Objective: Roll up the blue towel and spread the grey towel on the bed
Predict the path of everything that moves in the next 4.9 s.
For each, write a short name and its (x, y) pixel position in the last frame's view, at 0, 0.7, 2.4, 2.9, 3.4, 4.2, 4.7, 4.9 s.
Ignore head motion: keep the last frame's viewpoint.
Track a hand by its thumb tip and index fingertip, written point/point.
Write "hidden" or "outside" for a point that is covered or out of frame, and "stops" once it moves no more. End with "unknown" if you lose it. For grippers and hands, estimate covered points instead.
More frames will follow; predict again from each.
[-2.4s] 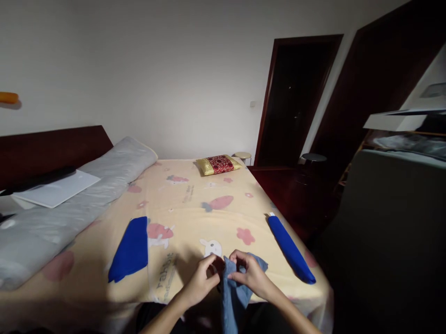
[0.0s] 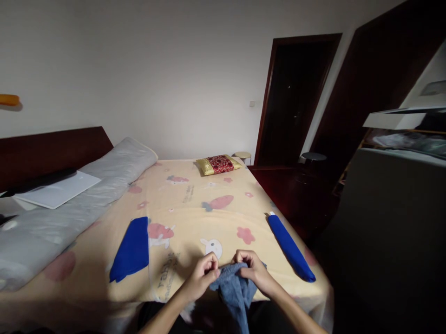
grey-blue towel: (236, 288) (230, 276) (216, 255) (224, 264) (234, 264) (227, 263) stops
left hand: (222, 269)/(213, 272) (206, 253)/(196, 262) (151, 226)/(151, 227) (169, 232)/(167, 229) (169, 247)/(164, 245) (155, 237)/(155, 236) (152, 230)/(155, 236) (154, 232)/(154, 238)
right hand: (239, 274)/(244, 268) (254, 250)/(257, 245) (269, 230)/(267, 235) (287, 221)/(285, 220) (326, 217)/(327, 217) (300, 225)/(298, 226) stops

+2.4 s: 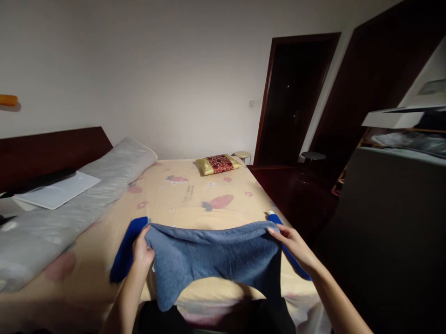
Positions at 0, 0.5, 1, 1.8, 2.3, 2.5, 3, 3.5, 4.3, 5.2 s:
grey-blue towel: (216, 254) (224, 263) (234, 263) (227, 263) (227, 265) (227, 265) (226, 268) (226, 268) (224, 259) (223, 264)
left hand: (152, 226)/(151, 227) (170, 232)/(168, 229) (169, 247)/(164, 245) (155, 236)/(155, 236) (152, 230)/(155, 236) (154, 232)/(155, 238) (157, 250)/(155, 250) (155, 251)/(156, 249) (150, 238)/(148, 240) (148, 259)/(147, 257)
right hand: (269, 229)/(267, 234) (287, 220)/(285, 219) (326, 216)/(327, 215) (299, 224)/(298, 225) (298, 224)/(297, 225) (299, 224)/(298, 225) (302, 223)/(301, 224) (302, 224)/(301, 224) (302, 224)/(301, 224) (300, 228)/(301, 230)

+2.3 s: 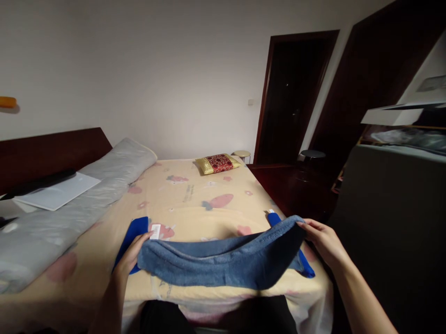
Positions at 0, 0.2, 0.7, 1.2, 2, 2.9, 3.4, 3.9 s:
grey-blue towel: (226, 263) (226, 263) (226, 267) (226, 267) (224, 258) (223, 263) (219, 266) (219, 278)
left hand: (152, 230)/(155, 235) (154, 232)/(155, 238) (157, 250)/(155, 250) (156, 250)/(156, 249) (150, 238)/(148, 240) (148, 259)/(147, 257) (138, 264)/(138, 262) (152, 261)/(140, 265)
right hand: (297, 222)/(296, 223) (298, 222)/(297, 223) (300, 221)/(300, 222) (300, 222)/(300, 222) (300, 222)/(300, 222) (299, 226)/(300, 228) (292, 232)/(298, 238) (286, 237)/(297, 248)

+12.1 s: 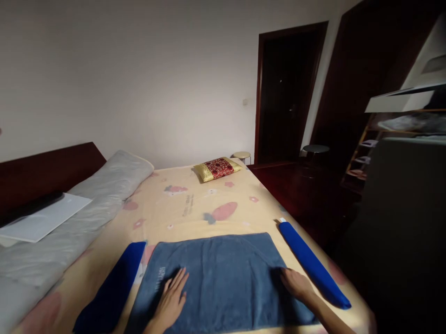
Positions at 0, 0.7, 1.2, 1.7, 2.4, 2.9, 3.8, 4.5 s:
left hand: (179, 291)/(189, 273) (236, 303)/(236, 280) (237, 308)/(236, 285) (212, 251)/(212, 240) (199, 251)/(198, 240) (213, 253)/(212, 239) (161, 255)/(158, 252) unknown
right hand: (284, 273)/(281, 273) (264, 243)/(265, 235) (265, 232)/(265, 231) (256, 247)/(257, 237) (244, 248)/(244, 238) (220, 256)/(218, 243) (258, 247)/(263, 238) (258, 248)/(263, 238)

